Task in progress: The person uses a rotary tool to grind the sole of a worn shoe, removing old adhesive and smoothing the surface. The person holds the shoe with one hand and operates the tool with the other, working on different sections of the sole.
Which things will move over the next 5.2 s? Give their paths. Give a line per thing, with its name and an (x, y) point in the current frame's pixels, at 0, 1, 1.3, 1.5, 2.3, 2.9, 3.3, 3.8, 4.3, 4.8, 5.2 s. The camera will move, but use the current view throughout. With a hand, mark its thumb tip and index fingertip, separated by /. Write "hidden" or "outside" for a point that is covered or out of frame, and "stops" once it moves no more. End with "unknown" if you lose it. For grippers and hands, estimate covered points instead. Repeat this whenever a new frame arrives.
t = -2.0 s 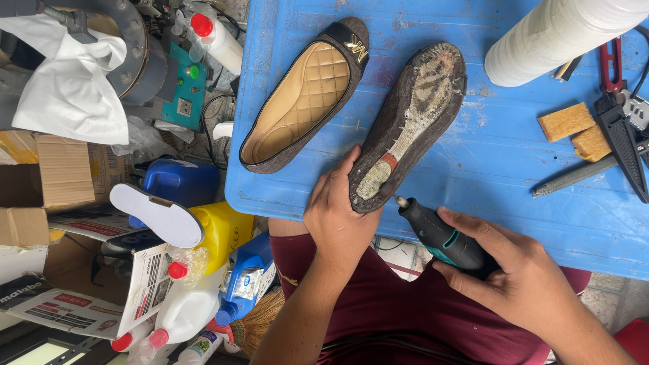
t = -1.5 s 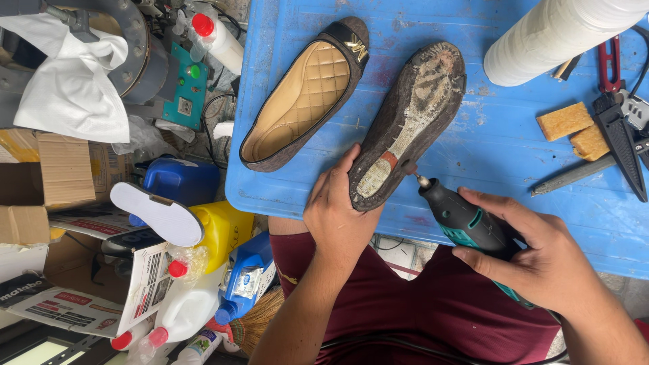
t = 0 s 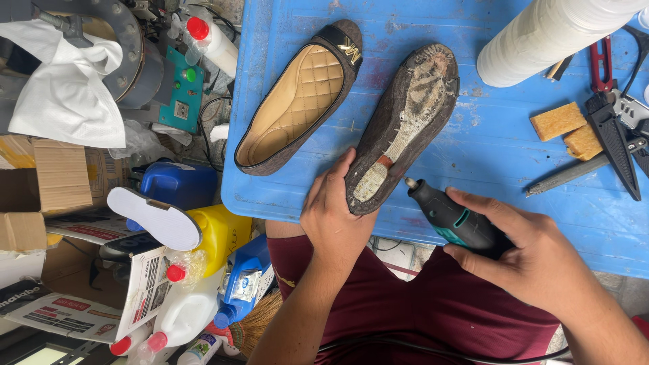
left hand: (382, 183)/(348, 149) (381, 185)/(348, 148) (381, 184)/(348, 148) (382, 185)/(349, 149) (381, 184)/(349, 149) (383, 183)/(350, 150) (382, 184)/(349, 151) (382, 185)/(351, 149) (385, 182)/(349, 147) (384, 179)/(350, 151) (397, 193)/(352, 153)

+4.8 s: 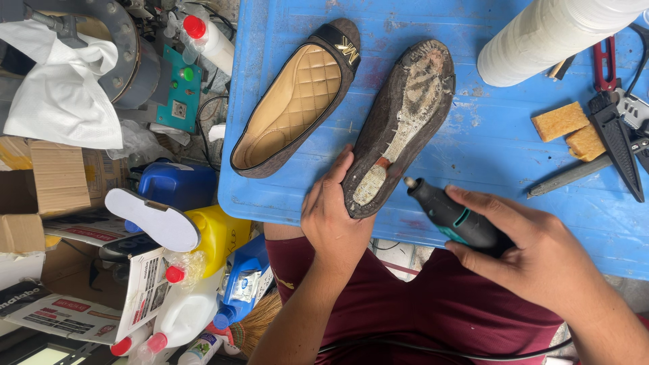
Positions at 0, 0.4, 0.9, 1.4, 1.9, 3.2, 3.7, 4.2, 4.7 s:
brown flat shoe with stripped sole: (402, 127) (403, 127) (395, 129) (394, 127) (395, 127) (404, 125) (400, 140) (398, 125) (411, 111)
teal and black rotary tool: (461, 222) (472, 227) (462, 211) (450, 211) (447, 216) (526, 225) (513, 212) (510, 214) (523, 217)
left hand: (381, 181)/(346, 153) (394, 195)/(348, 155) (373, 196)/(344, 141) (373, 192)/(345, 138) (374, 194)/(346, 139) (376, 197)/(373, 172) (398, 208)/(371, 201) (387, 199)/(330, 128) (428, 145)/(372, 99)
right hand: (456, 255)/(453, 191) (462, 254)/(461, 193) (450, 240)/(453, 180) (440, 241)/(445, 181) (438, 247)/(441, 185) (556, 247)/(523, 180) (539, 226)/(500, 162) (532, 226)/(500, 164) (547, 229)/(516, 162)

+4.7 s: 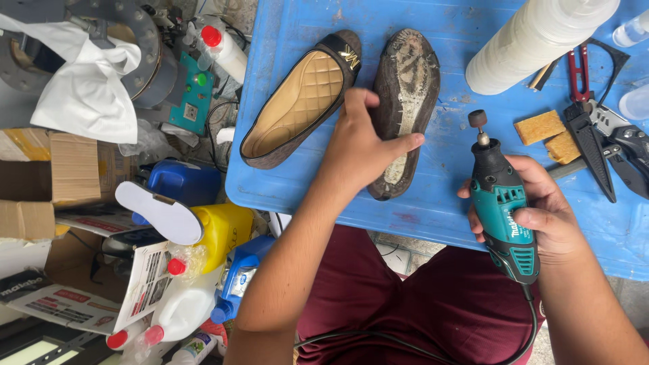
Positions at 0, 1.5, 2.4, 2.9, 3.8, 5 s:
brown flat shoe with stripped sole: (404, 109) (418, 79) stops
teal and black rotary tool: (502, 206) (494, 174) (489, 178) (492, 175) (487, 186) (484, 190)
left hand: (418, 140)/(370, 99) (417, 102)/(416, 54) (415, 100)/(414, 57) (415, 101)/(416, 58) (414, 97)/(411, 59) (416, 97)/(410, 65)
right hand: (522, 215)/(497, 158) (487, 207)/(473, 148) (482, 213)/(463, 156) (487, 211)/(470, 153) (478, 219)/(464, 160) (473, 224)/(463, 163)

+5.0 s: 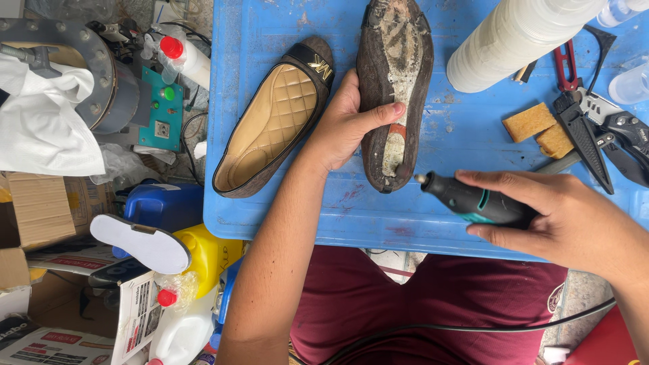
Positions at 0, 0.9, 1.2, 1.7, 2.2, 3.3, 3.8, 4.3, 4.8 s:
brown flat shoe with stripped sole: (394, 88) (392, 89) (391, 87) (391, 87) (382, 79) (382, 79) (327, 116) (312, 154) (311, 154)
teal and black rotary tool: (483, 203) (485, 199) (485, 200) (479, 207) (496, 195) (483, 204) (508, 207) (493, 205) (495, 207)
left hand: (400, 108)/(390, 71) (398, 106)/(387, 69) (397, 104)/(385, 70) (397, 103)/(387, 68) (389, 92)/(374, 63) (388, 92)/(371, 65) (363, 130)/(340, 110) (342, 163)/(324, 147) (343, 164)/(326, 148)
right hand: (474, 239)/(457, 174) (478, 235)/(465, 173) (477, 236)/(466, 175) (470, 243)/(457, 178) (482, 226)/(480, 164) (472, 238)/(468, 177) (491, 236)/(499, 170) (485, 240)/(472, 178) (483, 243)/(467, 176)

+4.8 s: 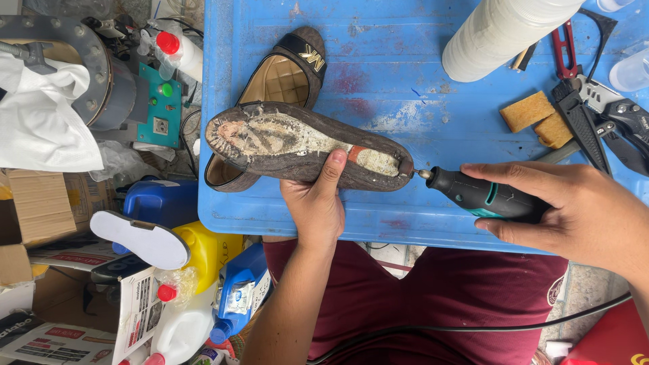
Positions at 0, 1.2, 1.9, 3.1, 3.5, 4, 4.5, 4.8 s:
brown flat shoe with stripped sole: (306, 146) (306, 148) (332, 163) (342, 181) stops
teal and black rotary tool: (491, 197) (491, 206) (516, 207) (502, 181) (497, 183) (498, 180) stops
left hand: (339, 157)/(322, 141) (332, 160)/(322, 144) (429, 327)/(409, 265) (388, 184)/(389, 110) stops
right hand: (480, 233)/(463, 166) (483, 241)/(474, 177) (507, 226)/(515, 163) (492, 218)/(477, 148) (486, 221)/(471, 153) (493, 216)/(474, 152) stops

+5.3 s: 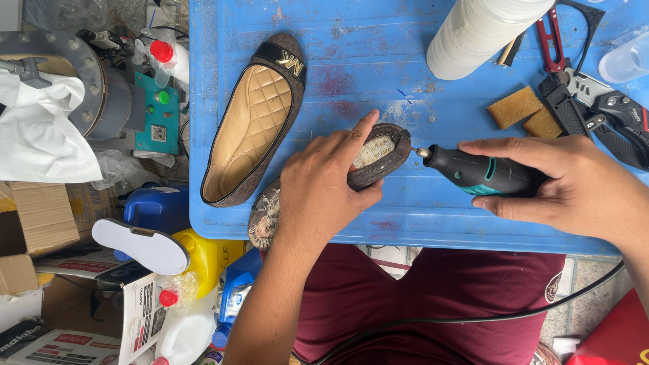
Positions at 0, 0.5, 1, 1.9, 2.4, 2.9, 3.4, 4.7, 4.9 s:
teal and black rotary tool: (490, 174) (486, 174) (488, 175) (485, 180) (483, 184) (486, 185) (478, 190) (465, 194) (466, 192)
left hand: (377, 182)/(373, 109) (375, 182)/(372, 109) (375, 183)/(370, 110) (379, 181)/(371, 109) (380, 183)/(372, 110) (388, 185)/(371, 112) (384, 180)/(363, 111) stops
right hand: (485, 211)/(463, 149) (481, 211)/(458, 146) (484, 211)/(462, 151) (474, 216)/(459, 150) (478, 221)/(461, 156) (478, 219)/(471, 157) (469, 223)/(463, 161) (454, 225)/(451, 164) (456, 225)/(454, 163)

